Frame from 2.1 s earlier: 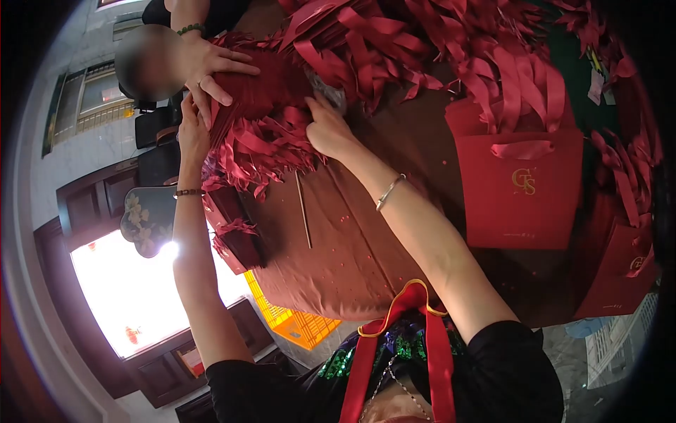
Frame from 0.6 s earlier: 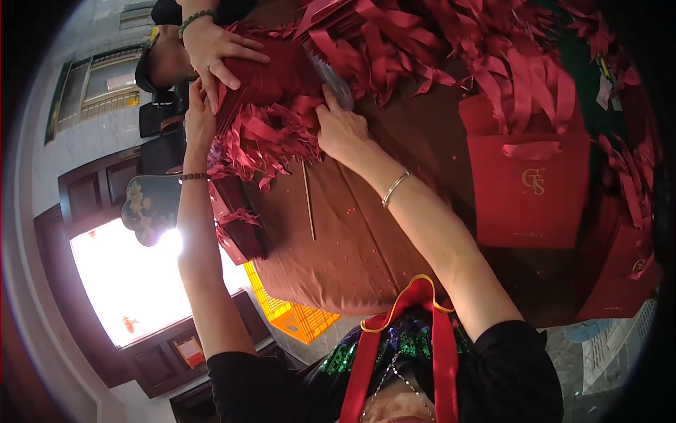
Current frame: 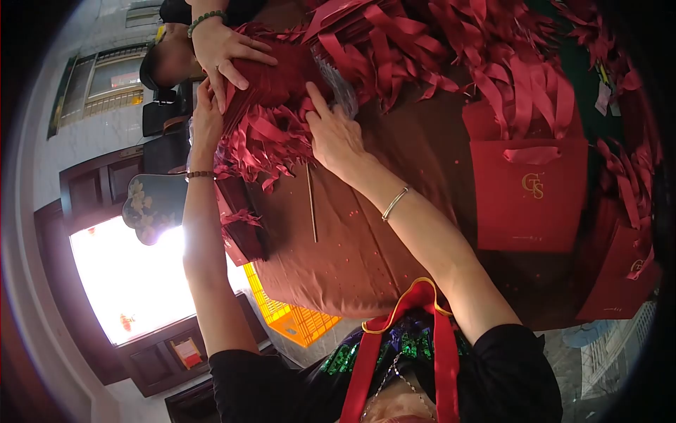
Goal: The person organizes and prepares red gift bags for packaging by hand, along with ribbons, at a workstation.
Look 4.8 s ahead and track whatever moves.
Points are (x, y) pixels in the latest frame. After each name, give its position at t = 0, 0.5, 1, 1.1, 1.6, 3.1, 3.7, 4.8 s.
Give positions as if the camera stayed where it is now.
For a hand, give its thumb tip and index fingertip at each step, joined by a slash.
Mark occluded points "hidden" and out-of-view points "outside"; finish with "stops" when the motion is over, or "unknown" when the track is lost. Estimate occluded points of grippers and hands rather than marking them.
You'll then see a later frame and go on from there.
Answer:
stack of red gift bags with ribbon handles: (528, 181) (528, 181) (528, 181) (528, 181) (528, 181) (441, 188) (420, 208) (422, 209)
left hand: (214, 90)/(210, 77) (216, 90)/(211, 77) (217, 91)/(211, 78) (214, 91)/(209, 78) (209, 88)/(202, 72) (423, 237)/(384, 187) (388, 271)/(333, 188) (354, 231)/(331, 189)
right hand: (319, 134)/(315, 121) (315, 133)/(312, 124) (285, 134)/(281, 126) (269, 145)/(265, 138) (314, 257)/(306, 245) (455, 244)/(481, 170) (444, 259)/(462, 163) (488, 199)/(479, 156)

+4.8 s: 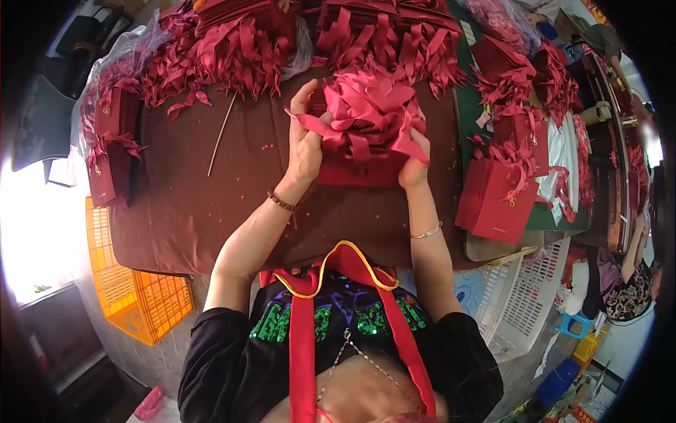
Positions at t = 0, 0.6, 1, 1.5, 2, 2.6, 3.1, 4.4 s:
stack of red gift bags with ribbon handles: (361, 132) (368, 128) (368, 139) (369, 145) (362, 138) (353, 132) (351, 129) (350, 222)
left hand: (328, 115)/(316, 83) (332, 118)/(326, 89) (327, 211)/(306, 109) (339, 204)/(300, 128) (341, 168)/(299, 109) (335, 151)/(317, 113) (328, 147)/(313, 97) (287, 151)/(291, 141)
right hand: (409, 137)/(402, 116) (396, 129)/(392, 117) (389, 128)/(387, 118) (411, 119)/(404, 105) (422, 122)/(397, 104) (377, 174)/(380, 127) (366, 152)/(372, 123) (368, 227)/(351, 190)

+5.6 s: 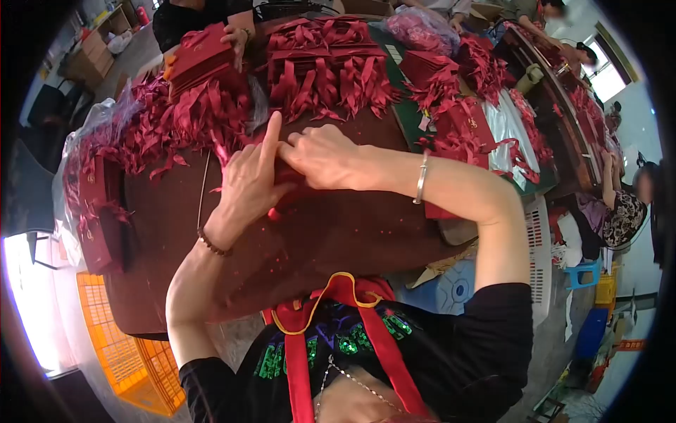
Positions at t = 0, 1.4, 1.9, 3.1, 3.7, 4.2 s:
stack of red gift bags with ribbon handles: (283, 174) (290, 183) (293, 186) (289, 189) (294, 188) (249, 133)
left hand: (288, 189)/(276, 116) (216, 178)/(241, 149) (232, 184)/(261, 159) (284, 214)/(264, 146) (287, 188)/(285, 177) (236, 142)/(229, 122)
right hand: (310, 172)/(293, 151) (303, 203)/(311, 150) (305, 201)/(317, 152) (305, 191)/(311, 167) (305, 191)/(310, 167) (288, 132)/(308, 87)

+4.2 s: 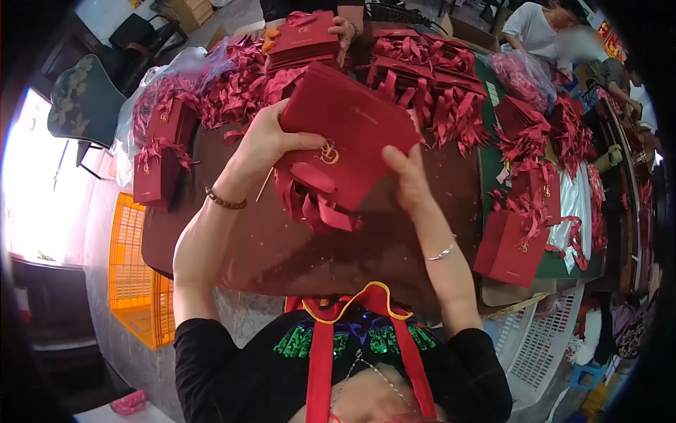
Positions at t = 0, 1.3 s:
stack of red gift bags with ribbon handles: (340, 137) (277, 25)
left hand: (325, 142)/(323, 119) (248, 18)/(259, 23)
right hand: (379, 151)/(408, 109) outside/(299, 11)

